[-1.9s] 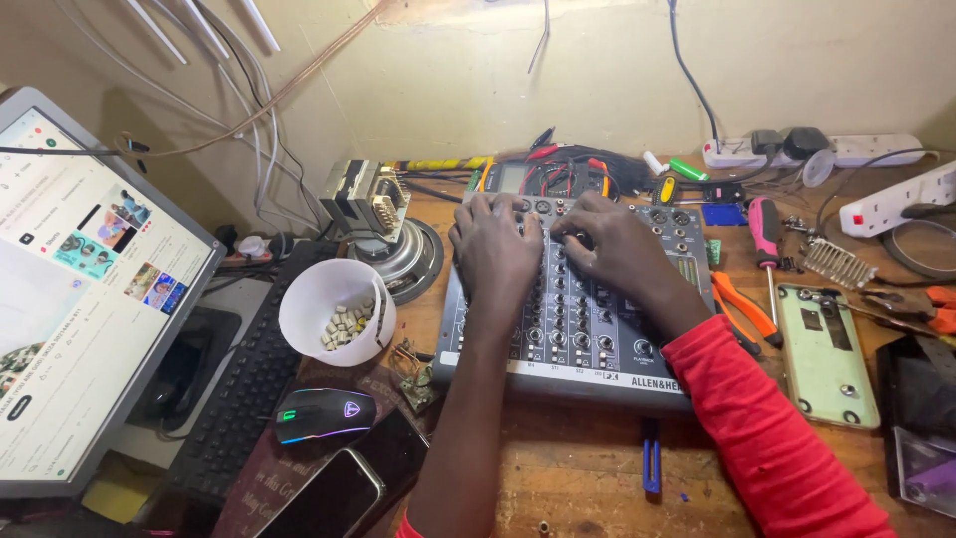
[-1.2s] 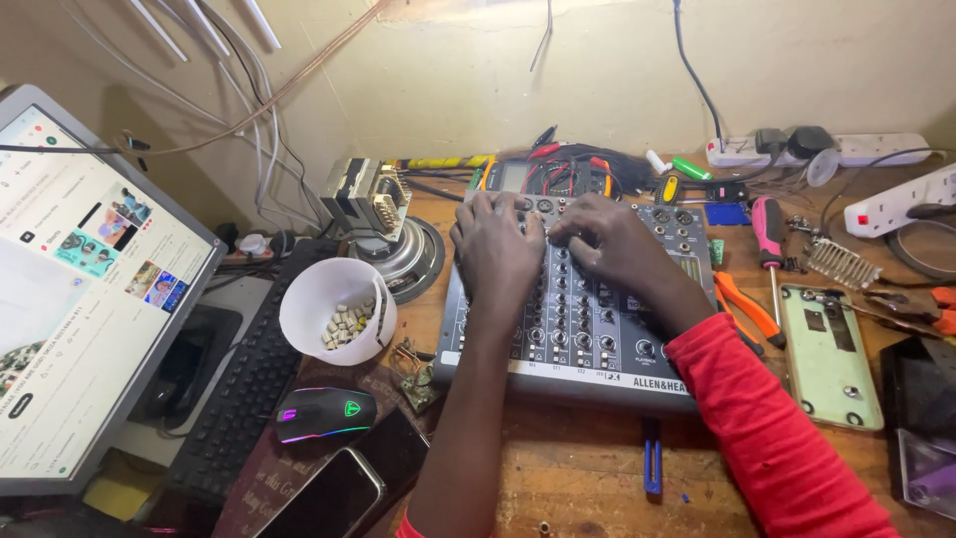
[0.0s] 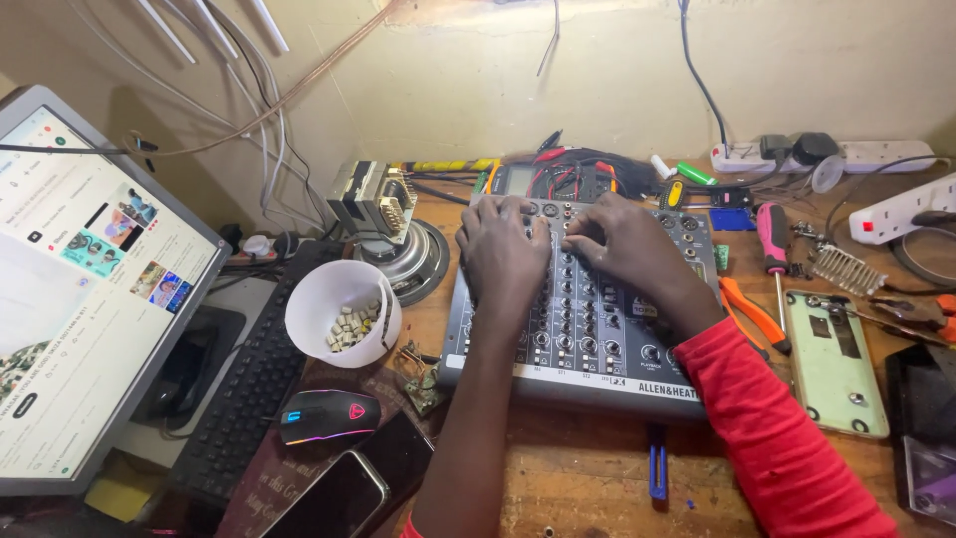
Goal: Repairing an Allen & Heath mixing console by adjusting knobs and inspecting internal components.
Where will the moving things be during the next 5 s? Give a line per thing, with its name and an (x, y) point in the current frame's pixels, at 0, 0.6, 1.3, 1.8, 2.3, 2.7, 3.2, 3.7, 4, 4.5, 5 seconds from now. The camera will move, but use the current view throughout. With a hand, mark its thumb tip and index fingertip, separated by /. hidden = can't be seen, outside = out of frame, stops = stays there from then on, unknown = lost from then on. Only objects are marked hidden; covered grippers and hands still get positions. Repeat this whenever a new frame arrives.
small silver jack nut: (566, 239) (566, 236) (631, 182) (675, 164) (710, 162) (858, 232) hidden hidden hidden (832, 250) hidden
left hand: (540, 223)/(527, 216) (542, 222)/(530, 214) (568, 238)/(569, 232) (576, 240)/(561, 241) (576, 242)/(572, 236) (579, 243)/(575, 237) (573, 241)/(566, 236) (571, 240)/(565, 239) (570, 242)/(565, 240) (571, 238)/(568, 240) (579, 236)/(569, 237)
right hand: (570, 239)/(575, 231) (569, 240)/(571, 233) (632, 183)/(630, 194) (675, 161)/(670, 176) (712, 162)/(702, 167) (867, 238)/(867, 230) (852, 385)/(841, 380) (827, 313)/(833, 311) (821, 304)/(834, 304) (835, 248)/(841, 248) (820, 300)/(825, 309)

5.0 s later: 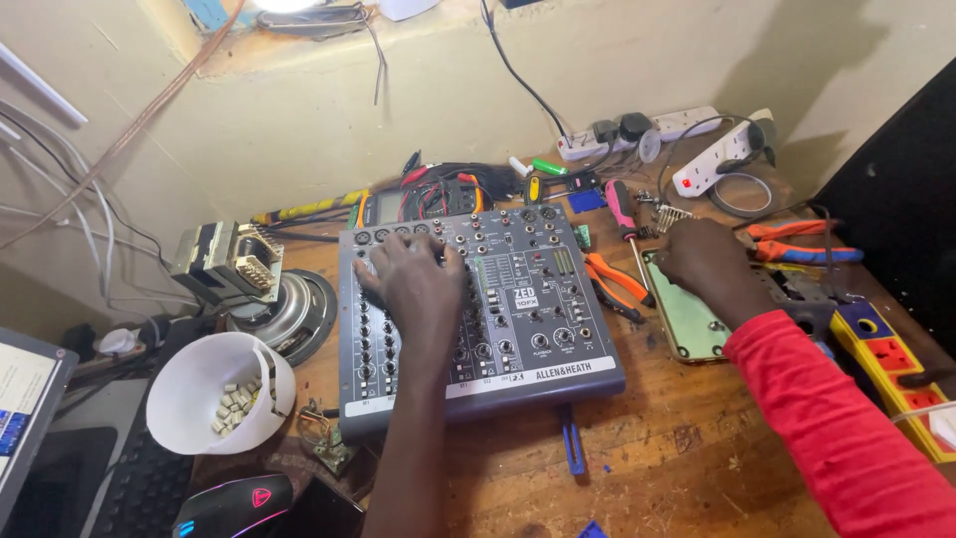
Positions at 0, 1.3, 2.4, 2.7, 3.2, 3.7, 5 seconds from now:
small silver jack nut: hidden (434, 215) (426, 210) (415, 218) (414, 247) (410, 243) (412, 254)
left hand: (447, 251)/(439, 253) (432, 220)/(443, 220) (426, 211)/(429, 214) (393, 231)/(401, 209) (391, 257)/(385, 243) stops
right hand: (665, 255)/(673, 261) (439, 209)/(434, 203) (428, 209)/(420, 199) (425, 217)/(420, 206) (425, 249)/(417, 245) (419, 240)/(410, 239) (419, 253)/(408, 252)

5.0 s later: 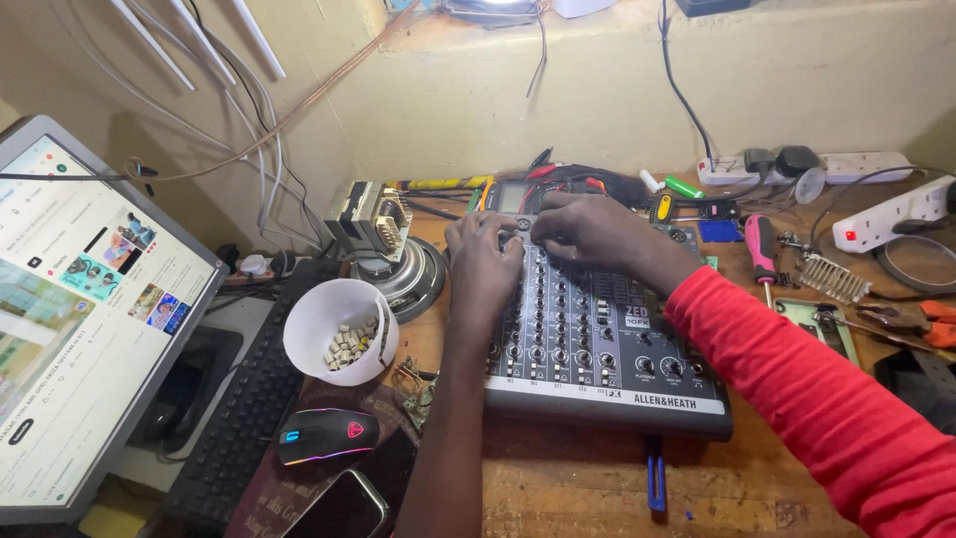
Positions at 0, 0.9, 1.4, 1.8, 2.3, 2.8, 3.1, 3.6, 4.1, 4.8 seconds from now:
left hand: (517, 243)/(516, 231) (516, 242)/(515, 231) (518, 242)/(515, 230) (514, 241)/(514, 229) (513, 241)/(513, 230) (515, 242)/(514, 230) (515, 242)/(514, 230) (512, 241)/(514, 228) (514, 241)/(514, 230) (547, 242)/(538, 241)
right hand: (545, 244)/(534, 241) (545, 241)/(539, 237) (545, 241)/(532, 241) (547, 239)/(538, 237) (538, 235)/(540, 233) (541, 241)/(540, 240) (543, 239)/(536, 238) (545, 238)/(539, 237) (535, 231)/(552, 230) (607, 203)/(609, 217)

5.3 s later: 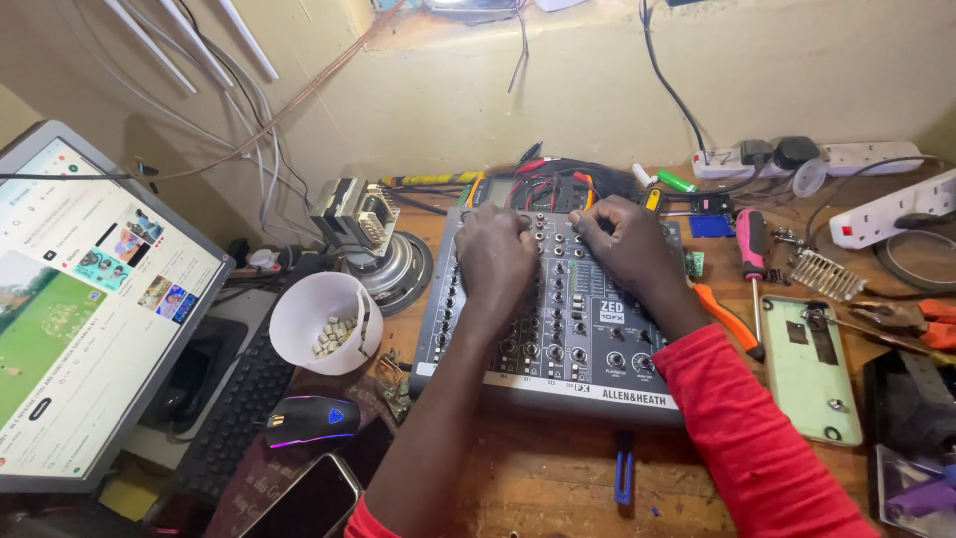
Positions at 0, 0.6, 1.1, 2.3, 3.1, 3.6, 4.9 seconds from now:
small silver jack nut: (575, 217) (575, 218) (622, 186) hidden hidden hidden (528, 211)
left hand: (526, 236)/(522, 231) (525, 235)/(514, 235) (525, 237)/(527, 225) (535, 236)/(536, 211) (531, 233)/(534, 210) (528, 238)/(533, 206) (523, 216)/(517, 198)
right hand: (578, 214)/(580, 228) (578, 214)/(580, 231) (624, 180)/(622, 199) (808, 311)/(831, 312) (810, 397)/(809, 386) (709, 308)/(724, 296) (532, 212)/(532, 201)

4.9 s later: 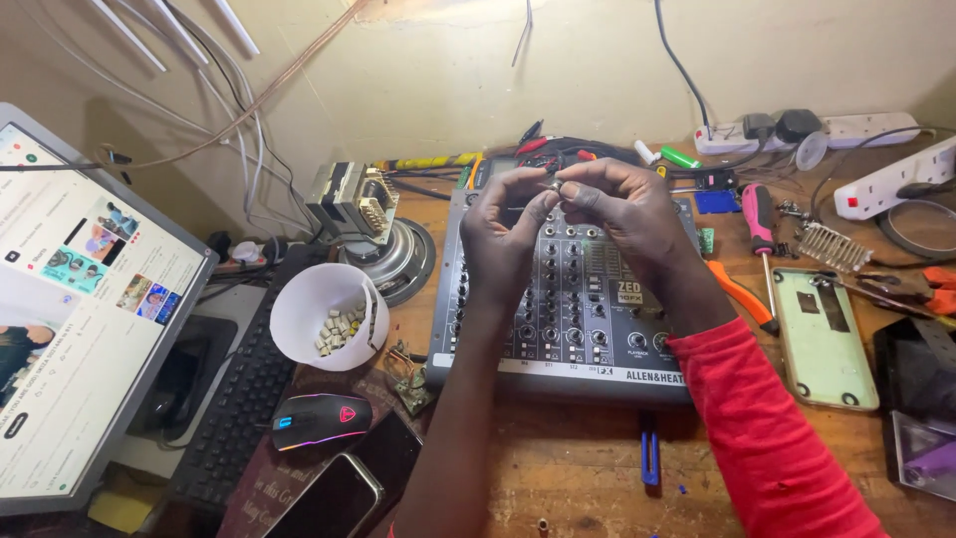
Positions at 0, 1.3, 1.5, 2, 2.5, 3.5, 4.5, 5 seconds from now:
small silver jack nut: (556, 185) (505, 209) (506, 210) (507, 216) (502, 216) hidden hidden hidden
left hand: (553, 191)/(546, 171) (482, 219)/(469, 199) (483, 216)/(468, 200) (484, 217)/(469, 204) (483, 216)/(470, 202) (516, 217)/(504, 218) (519, 210)/(496, 209) (514, 210)/(505, 218)
right hand: (560, 187)/(557, 175) (508, 212)/(502, 211) (509, 207)/(511, 207) (514, 212)/(508, 211) (502, 217)/(504, 210) (550, 192)/(542, 179) (585, 205)/(580, 193) (583, 205)/(580, 194)

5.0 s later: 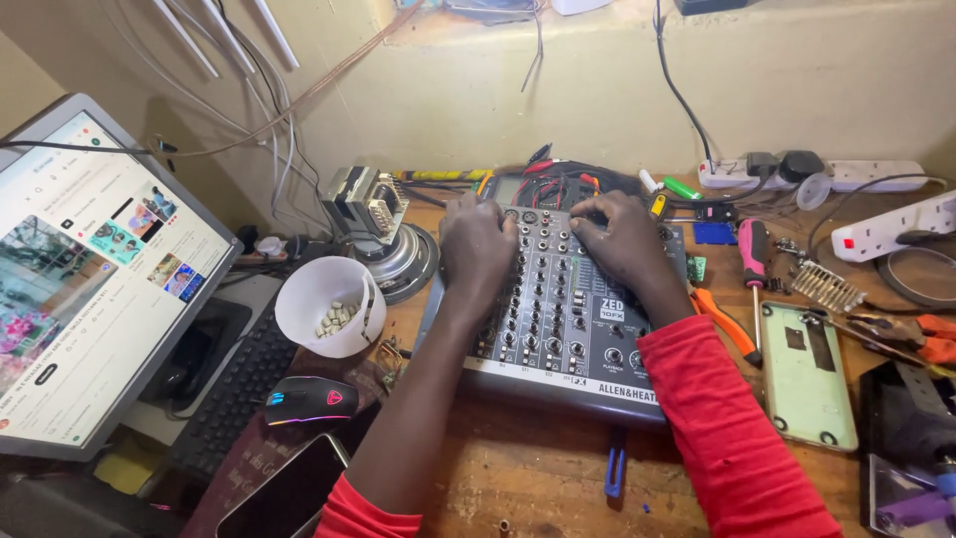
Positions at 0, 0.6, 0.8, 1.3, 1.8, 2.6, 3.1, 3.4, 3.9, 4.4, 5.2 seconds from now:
left hand: (509, 223)/(500, 230) (508, 225)/(519, 220) (499, 224)/(520, 216) (504, 225)/(505, 208) (510, 222)/(503, 206) (508, 228)/(508, 195) (505, 223)/(507, 197) (513, 225)/(513, 195) (507, 224)/(498, 189) (513, 228)/(512, 225) (512, 226)/(508, 217)

